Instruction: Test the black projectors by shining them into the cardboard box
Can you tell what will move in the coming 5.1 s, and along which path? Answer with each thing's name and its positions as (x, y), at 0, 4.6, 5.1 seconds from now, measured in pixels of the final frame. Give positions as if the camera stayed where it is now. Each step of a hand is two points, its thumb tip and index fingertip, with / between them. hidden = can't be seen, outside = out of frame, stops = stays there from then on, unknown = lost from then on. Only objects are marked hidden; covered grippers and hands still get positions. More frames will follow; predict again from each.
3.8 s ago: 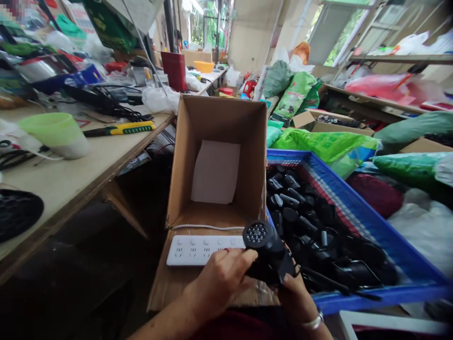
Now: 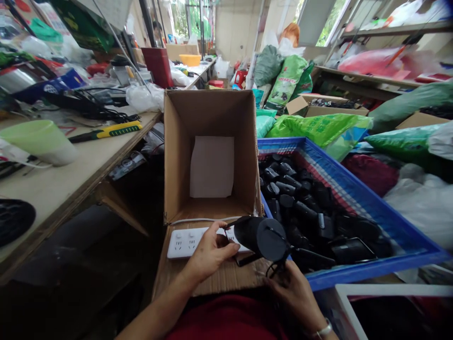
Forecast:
black cylindrical projector: (260, 236) (234, 226) (231, 219)
left hand: (241, 244)/(231, 231) (206, 235)/(199, 216) (216, 234)/(211, 223)

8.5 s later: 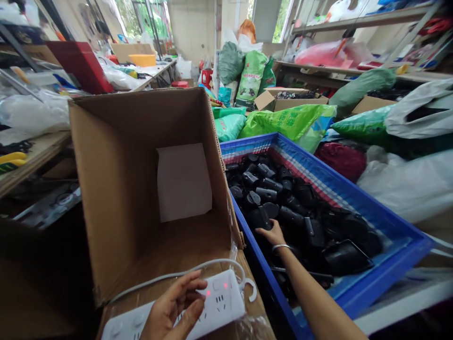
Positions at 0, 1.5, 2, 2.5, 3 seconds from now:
black cylindrical projector: (260, 220) (249, 273) (174, 245) (170, 262) (148, 333)
left hand: (198, 297)/(200, 275) outside/(181, 316) outside outside/(76, 338) outside/(103, 320)
right hand: (260, 223)/(265, 219) outside/(279, 310) (243, 325)/(239, 319) (219, 295)/(217, 294) unknown

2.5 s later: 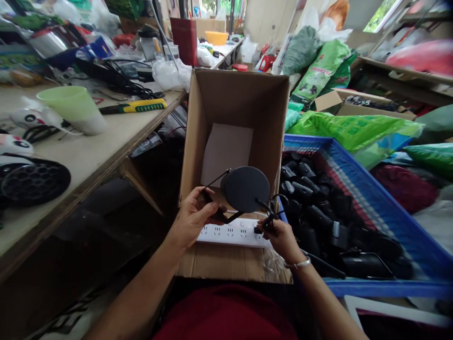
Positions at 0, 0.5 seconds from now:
black cylindrical projector: (245, 189) (250, 204)
left hand: (221, 202)/(212, 194) (226, 202)/(221, 193)

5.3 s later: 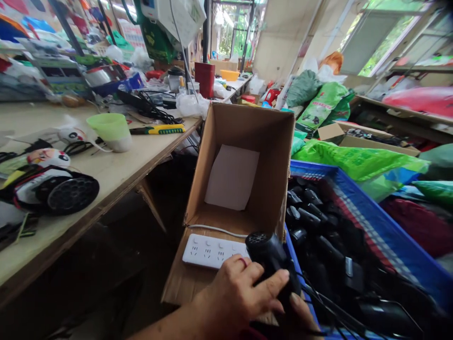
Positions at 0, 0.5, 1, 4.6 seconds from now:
black cylindrical projector: (273, 264) (281, 271) (287, 276) hidden
left hand: (282, 310)/(285, 272) (276, 272)/(266, 234) (303, 338)/(279, 243) (350, 302)/(328, 282)
right hand: (285, 298)/(273, 269) (302, 284)/(269, 282) unknown

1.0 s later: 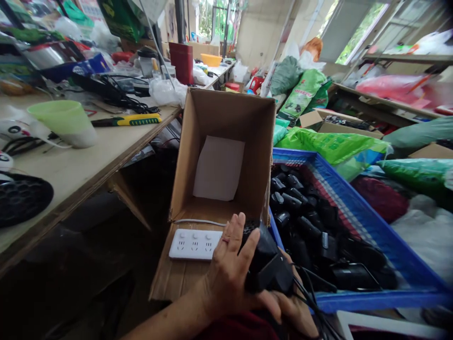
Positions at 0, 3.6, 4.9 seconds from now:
black cylindrical projector: hidden (374, 268) (246, 267)
left hand: (282, 311)/(259, 229) (322, 272)/(305, 257) (224, 265)/(222, 243)

